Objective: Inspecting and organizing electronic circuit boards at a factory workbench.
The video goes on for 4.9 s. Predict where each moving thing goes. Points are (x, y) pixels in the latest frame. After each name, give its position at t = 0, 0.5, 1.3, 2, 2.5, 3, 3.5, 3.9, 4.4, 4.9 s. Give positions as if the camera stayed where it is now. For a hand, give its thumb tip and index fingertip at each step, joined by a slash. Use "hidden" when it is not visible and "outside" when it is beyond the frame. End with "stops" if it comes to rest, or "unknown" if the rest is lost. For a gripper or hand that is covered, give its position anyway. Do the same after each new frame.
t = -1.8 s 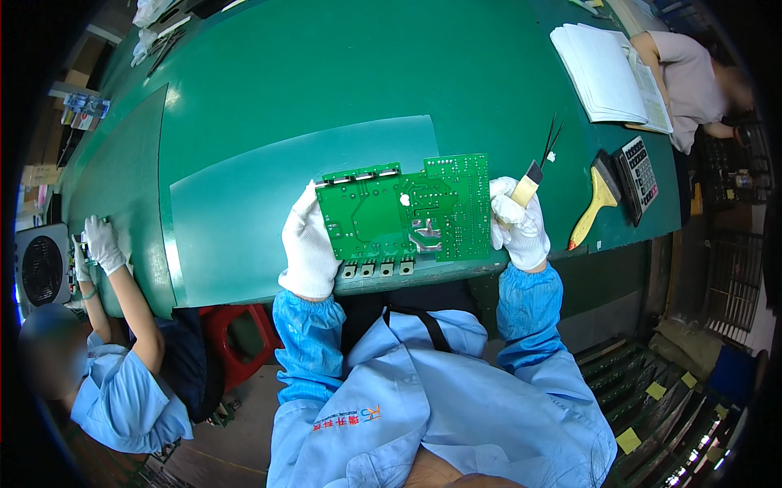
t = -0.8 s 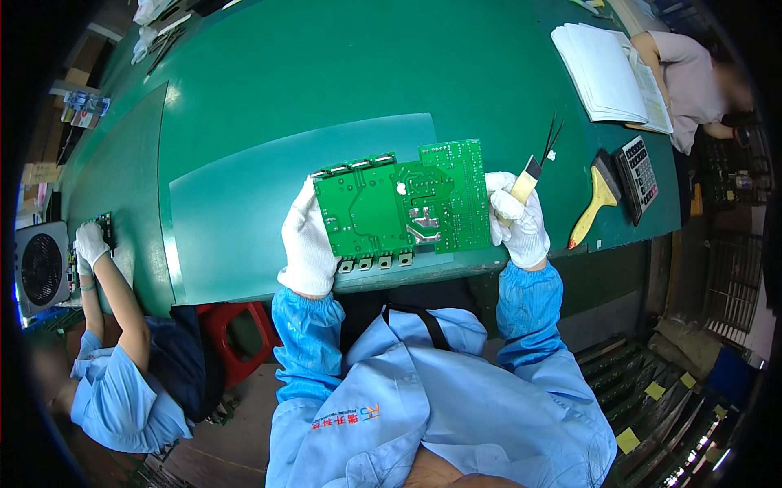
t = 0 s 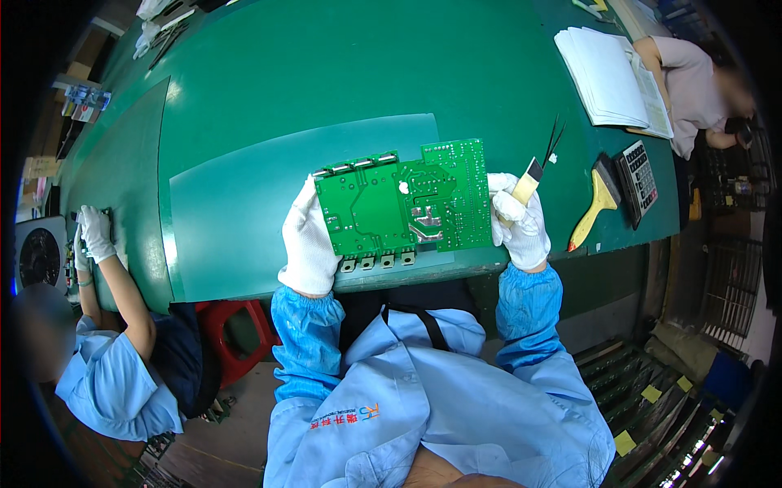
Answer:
green circuit board: (404, 204) (404, 204) (412, 200) (267, 164) (190, 184) (182, 184) (182, 193) (176, 192) (176, 192) hidden
small wooden-handled brush: (525, 189) (525, 189) (535, 183) (503, 163) (507, 179) (423, 191) (280, 210) (287, 203) (250, 319) (249, 465)
left hand: (306, 183)/(332, 171) (303, 184)/(332, 172) (301, 190)/(325, 176) (210, 212)/(228, 184) (194, 230)/(194, 197) (190, 238)/(182, 206) (221, 260)/(199, 237) (313, 402)/(294, 400) (299, 396)/(282, 395) (291, 445)/(283, 446)
right hand: (500, 198)/(481, 183) (499, 199)/(481, 183) (507, 191)/(491, 177) (479, 177)/(457, 152) (495, 167)/(466, 155) (397, 203)/(386, 202) (275, 216)/(261, 207) (278, 209)/(256, 198) (231, 333)/(222, 322) (256, 473)/(259, 465)

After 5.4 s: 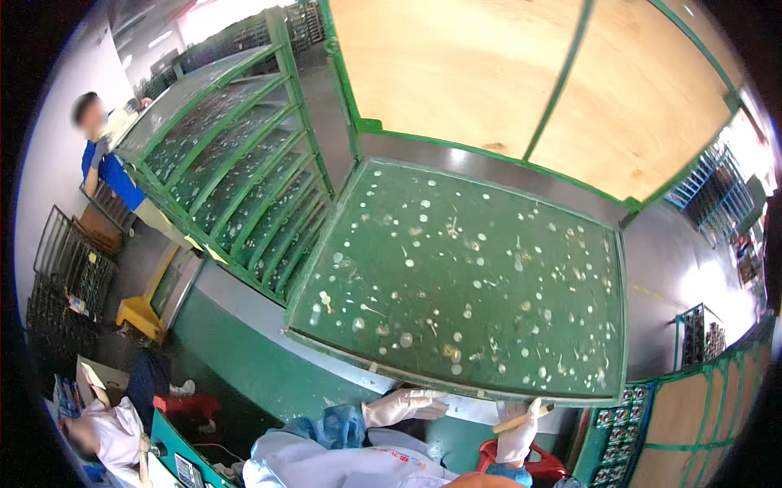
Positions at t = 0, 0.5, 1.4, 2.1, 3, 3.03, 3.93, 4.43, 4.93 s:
small wooden-handled brush: (522, 420) (582, 409) (593, 209) (496, 305) (493, 287) (500, 289) (481, 297) (503, 314) (504, 406)
hinged green plywood rack shelf: (470, 278) (450, 265) (534, 139) (506, 149) stops
green circuit board: hidden hidden (372, 268) (374, 271) (395, 274) (396, 273) (391, 276) (404, 256) (483, 291)
green circuit board: hidden hidden (422, 282) (422, 282) (420, 275) (421, 274) (422, 279) (420, 282) (461, 323)
green circuit board: hidden hidden (464, 291) (464, 291) (464, 291) (464, 291) (465, 292) (479, 312) (515, 385)
green circuit board: hidden hidden (507, 301) (507, 301) (507, 301) (507, 301) (506, 302) (502, 318) (518, 405)
left hand: (430, 400)/(445, 397) (436, 406)/(449, 400) (363, 307)/(353, 284) (369, 264)/(361, 259) (437, 293)/(417, 279) (437, 293)/(418, 280) (429, 286)/(421, 285) (404, 272)/(407, 275) (444, 306)/(455, 303)
right hand: (540, 403)/(530, 393) (615, 391)/(611, 369) (590, 201)/(580, 191) (499, 306)/(495, 284) (496, 292)/(501, 278) (501, 295)/(508, 281) (477, 295)/(482, 295) (493, 324)/(493, 315) (492, 410)/(491, 400)

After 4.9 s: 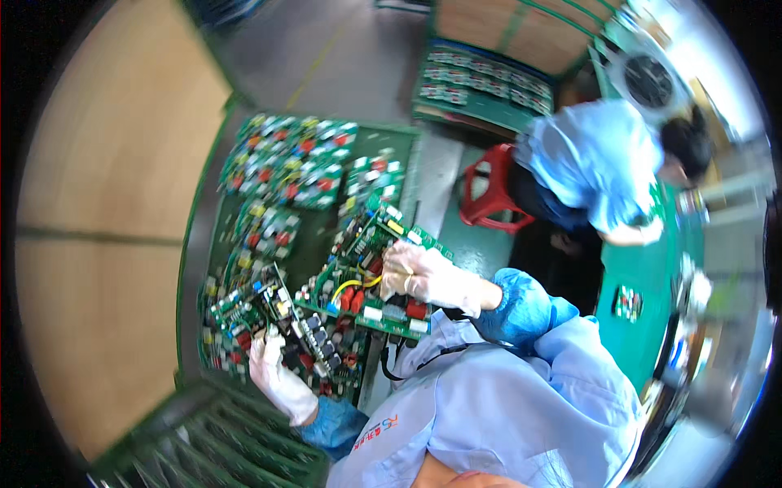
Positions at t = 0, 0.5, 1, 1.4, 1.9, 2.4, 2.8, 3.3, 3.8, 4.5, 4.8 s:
small wooden-handled brush: (397, 273) (601, 303) (639, 364) (658, 368) (658, 320) (654, 326) (636, 312) (558, 252) (362, 283) (331, 332) (309, 336)
green circuit board: (250, 321) (577, 235) (683, 281) (713, 298) (673, 247) (681, 256) (681, 244) hidden hidden hidden hidden
green circuit board: (296, 327) (567, 271) (671, 304) (705, 318) (668, 266) (676, 278) (676, 271) hidden hidden hidden hidden
green circuit board: (360, 281) (612, 288) (654, 341) (675, 353) (672, 312) (672, 302) (672, 296) hidden hidden hidden hidden
green circuit board: (393, 262) (618, 297) (646, 357) (666, 368) (665, 328) (665, 327) (668, 322) hidden hidden hidden hidden
green circuit board: (327, 408) (327, 408) (327, 408) (327, 408) (327, 408) (327, 408) (327, 408) (327, 408) (327, 408) (306, 416) (295, 410)
green circuit board: (338, 349) (338, 349) (338, 349) (338, 349) (338, 349) (338, 349) (338, 349) (338, 349) (338, 349) (326, 359) (301, 339)
left hand: (279, 349)/(276, 334) (545, 260)/(546, 256) (654, 290)/(653, 298) (695, 305)/(692, 309) (660, 258)/(657, 258) (666, 268)/(665, 263) (628, 296)/(623, 296) (510, 275)/(508, 272) (332, 407)/(311, 403) (293, 421)/(281, 423) (293, 408)/(275, 407)
right hand: (400, 292)/(388, 289) (596, 308)/(590, 303) (642, 352)/(634, 348) (662, 361)/(655, 355) (661, 316)/(653, 317) (657, 321)/(654, 318) (637, 315)/(632, 310) (551, 255)/(540, 246) (373, 278)/(339, 286) (331, 336)/(329, 333) (307, 345)/(314, 341)

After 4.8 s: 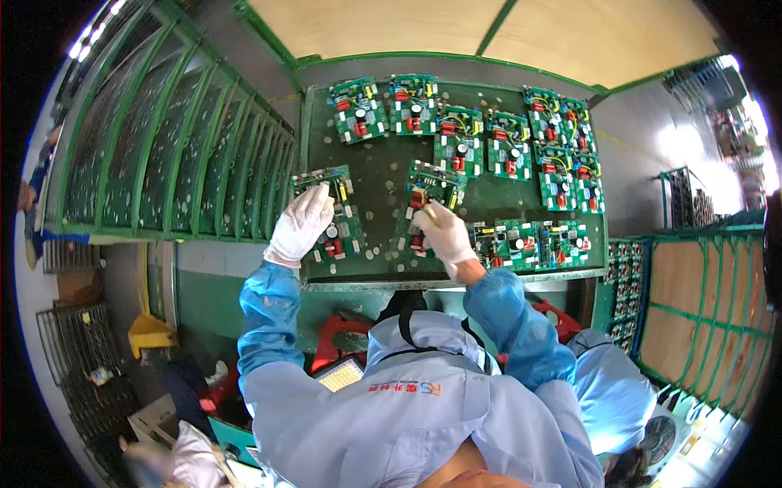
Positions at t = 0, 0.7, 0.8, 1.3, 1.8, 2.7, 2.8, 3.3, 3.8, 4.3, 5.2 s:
small wooden-handled brush: (430, 216) (562, 251) (565, 246) (587, 233) (552, 216) (538, 221) (526, 223) (473, 225) (478, 217) (516, 246) outside
green circuit board: (328, 213) (353, 215) (353, 215) (353, 215) (353, 215) (355, 214) (355, 215) (380, 211) (387, 212) (393, 196) outside
green circuit board: (431, 210) (424, 224) (424, 224) (424, 224) (424, 224) (424, 224) (424, 224) (433, 224) (433, 229) (423, 244) outside
green circuit board: (503, 245) (503, 245) (503, 245) (509, 237) (488, 230) (484, 228) (484, 228) (478, 222) (476, 224) (499, 229) outside
green circuit board: (563, 244) (562, 245) (561, 243) (575, 249) (544, 227) (528, 226) (522, 226) (524, 225) (522, 223) (510, 248) outside
left hand: (327, 210)/(327, 190) (470, 247)/(474, 224) (501, 262)/(499, 236) (510, 240)/(514, 236) (488, 225)/(499, 219) (368, 210)/(349, 212) (375, 210)/(353, 213) (428, 223)/(396, 219) (427, 222)/(398, 225) (399, 216)/(390, 209) (552, 481)/(553, 478)
right hand: (420, 215)/(423, 221) (568, 253)/(569, 237) (567, 251)/(570, 241) (583, 234)/(586, 238) (546, 219)/(554, 219) (525, 225)/(517, 224) (513, 225)/(506, 228) (470, 229)/(476, 226) (475, 223)/(479, 223) (500, 249)/(500, 248) outside

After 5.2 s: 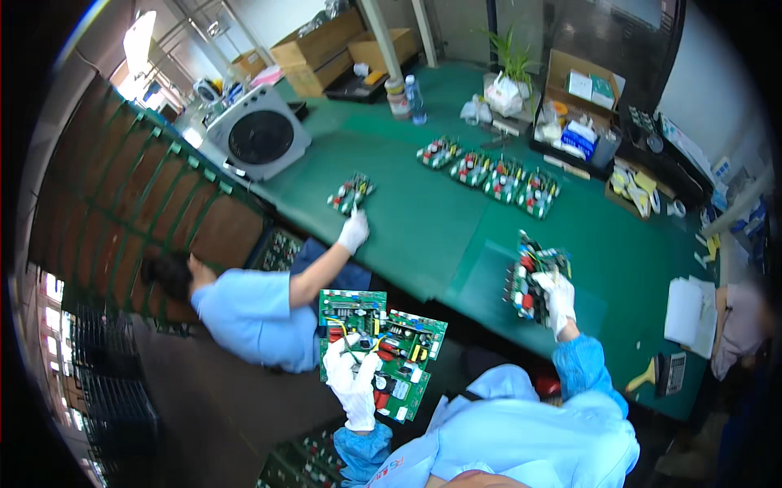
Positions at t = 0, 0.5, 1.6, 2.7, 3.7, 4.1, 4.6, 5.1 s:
small wooden-handled brush: (549, 278) (596, 237) hidden outside outside outside outside outside
green circuit board: (352, 333) (378, 146) (402, 143) stops
green circuit board: (401, 364) (405, 162) (427, 154) stops
green circuit board: (528, 281) (582, 235) (585, 226) stops
green circuit board: (547, 281) (596, 233) hidden hidden hidden hidden hidden hidden
left hand: (373, 358)/(370, 358) (391, 147)/(384, 140) (461, 179)/(458, 169) outside outside outside outside outside
right hand: (538, 279)/(539, 284) (591, 229)/(591, 234) (531, 234)/(528, 235) outside outside outside outside outside

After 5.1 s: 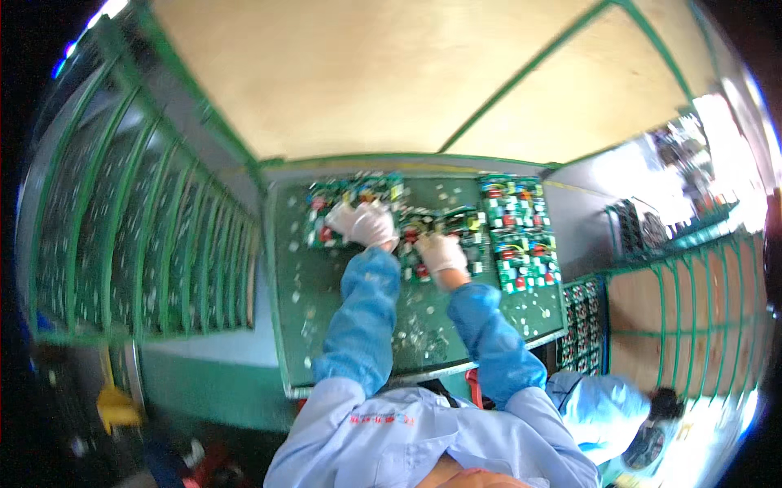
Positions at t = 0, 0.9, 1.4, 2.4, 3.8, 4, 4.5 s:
small wooden-handled brush: (425, 242) (518, 390) outside outside outside outside outside
green circuit board: (335, 213) (441, 263) (556, 450) outside outside outside outside
green circuit board: (378, 205) (444, 290) (520, 447) outside outside outside outside
green circuit board: (422, 245) (510, 374) outside outside hidden hidden hidden
green circuit board: (464, 242) (527, 394) outside outside outside outside hidden
left hand: (383, 201)/(370, 207) (427, 272)/(421, 276) (526, 429)/(524, 432) outside outside outside outside
right hand: (428, 238)/(438, 243) (500, 396)/(498, 393) outside outside outside outside outside

